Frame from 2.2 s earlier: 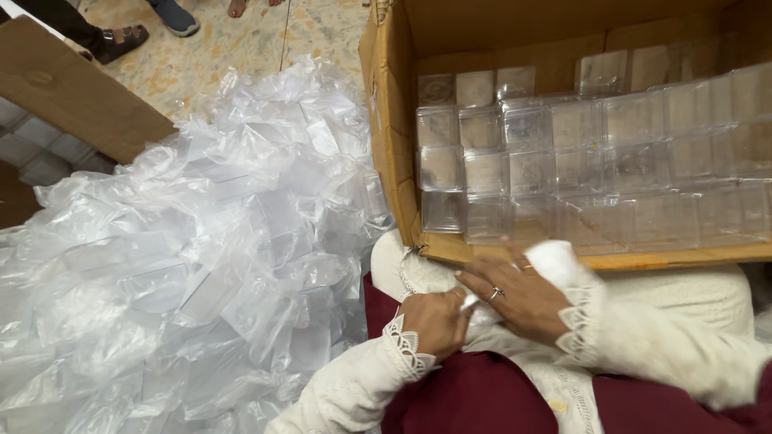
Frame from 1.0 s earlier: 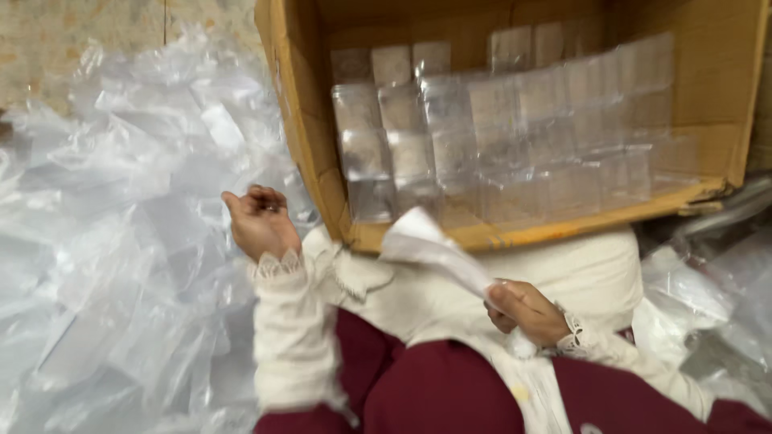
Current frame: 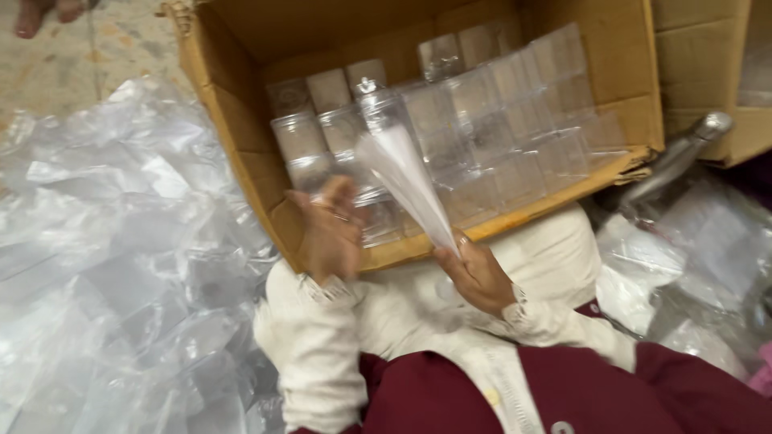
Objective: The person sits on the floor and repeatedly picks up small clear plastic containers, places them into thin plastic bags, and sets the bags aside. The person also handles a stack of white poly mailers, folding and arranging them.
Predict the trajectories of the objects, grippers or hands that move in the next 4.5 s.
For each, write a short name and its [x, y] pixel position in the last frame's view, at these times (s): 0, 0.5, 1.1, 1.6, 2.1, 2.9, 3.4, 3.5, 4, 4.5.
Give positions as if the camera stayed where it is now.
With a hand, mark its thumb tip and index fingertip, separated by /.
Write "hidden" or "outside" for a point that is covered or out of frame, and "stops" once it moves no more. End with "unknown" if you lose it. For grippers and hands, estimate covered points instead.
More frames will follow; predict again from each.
bunch of thin white plastic bags: [419, 199] [394, 231] [398, 208] [393, 217] [415, 256] [393, 215] [510, 207] [723, 155] outside outside
left hand: [306, 201]/[340, 196] [355, 179]/[360, 186] [399, 196]/[430, 214] [360, 176]/[368, 183] [347, 182]/[359, 203] [413, 218]/[425, 226] [322, 197]/[336, 205] [367, 210]/[377, 220] [359, 203]/[366, 200] [358, 217]/[370, 214]
right hand: [442, 260]/[438, 260] [429, 267]/[440, 273] [431, 263]/[421, 238] [437, 260]/[439, 271] [439, 263]/[429, 283] [439, 265]/[445, 245] [545, 262]/[546, 264] [711, 220]/[707, 219] outside [710, 243]/[743, 226]

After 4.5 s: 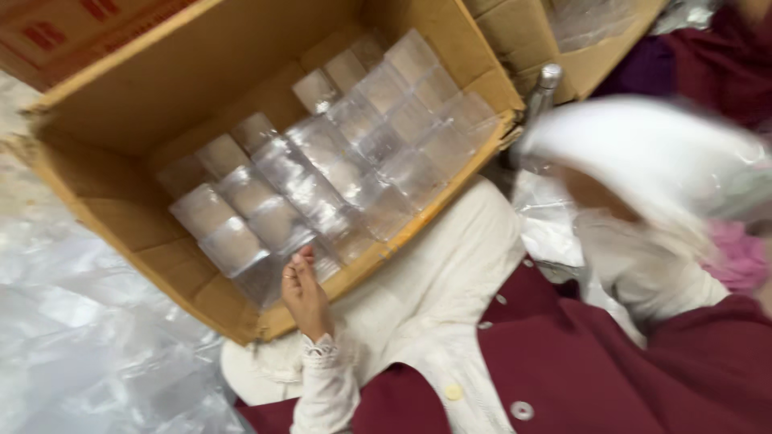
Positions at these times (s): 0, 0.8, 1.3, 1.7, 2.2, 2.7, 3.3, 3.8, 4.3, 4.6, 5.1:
bunch of thin white plastic bags: [645, 151] [325, 240] [309, 256] [316, 262] [306, 265] [327, 262] [346, 260] [354, 253] [377, 252] [374, 247] [366, 249]
left hand: [296, 259]/[308, 252] [265, 219]/[287, 205] [241, 254]/[266, 229] [237, 263]/[265, 232] [228, 272]/[246, 241] [281, 255]/[288, 241] [324, 268]/[311, 233] [334, 252]/[329, 239] [342, 236]/[341, 232] [331, 241]/[342, 240] [343, 242]/[343, 241]
right hand: [585, 165]/[602, 142] [391, 231]/[380, 217] [387, 251]/[376, 244] [384, 241]/[376, 236] [387, 269]/[370, 254] [390, 249]/[385, 247] [372, 256]/[367, 243] [377, 237]/[377, 235] [400, 250]/[409, 246] [396, 241]/[379, 220] [371, 248]/[364, 225]

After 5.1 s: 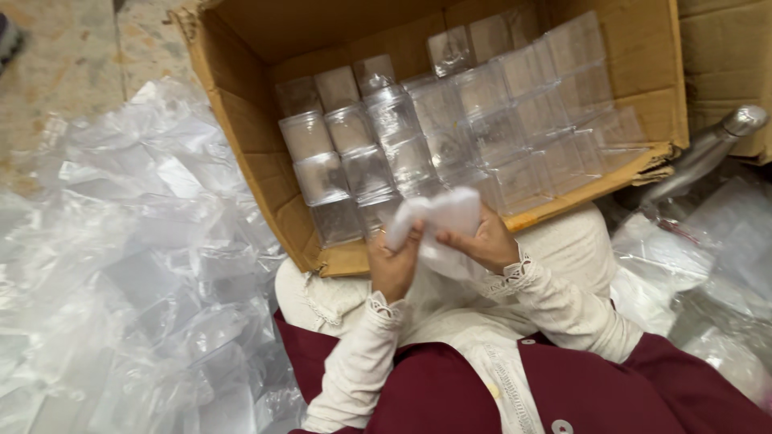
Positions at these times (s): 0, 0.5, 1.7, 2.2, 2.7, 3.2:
bunch of thin white plastic bags: [437, 235] [424, 251] [465, 272] [459, 276] [460, 276] [420, 303]
left hand: [418, 221]/[417, 218] [406, 238]/[412, 246] [469, 248]/[461, 245] [458, 250]/[455, 257] [455, 252]/[447, 265] [403, 282]/[404, 278]
right hand: [442, 236]/[443, 212] [436, 232]/[434, 235] [490, 237]/[487, 245] [484, 240]/[480, 249] [480, 247]/[482, 246] [487, 270]/[474, 262]

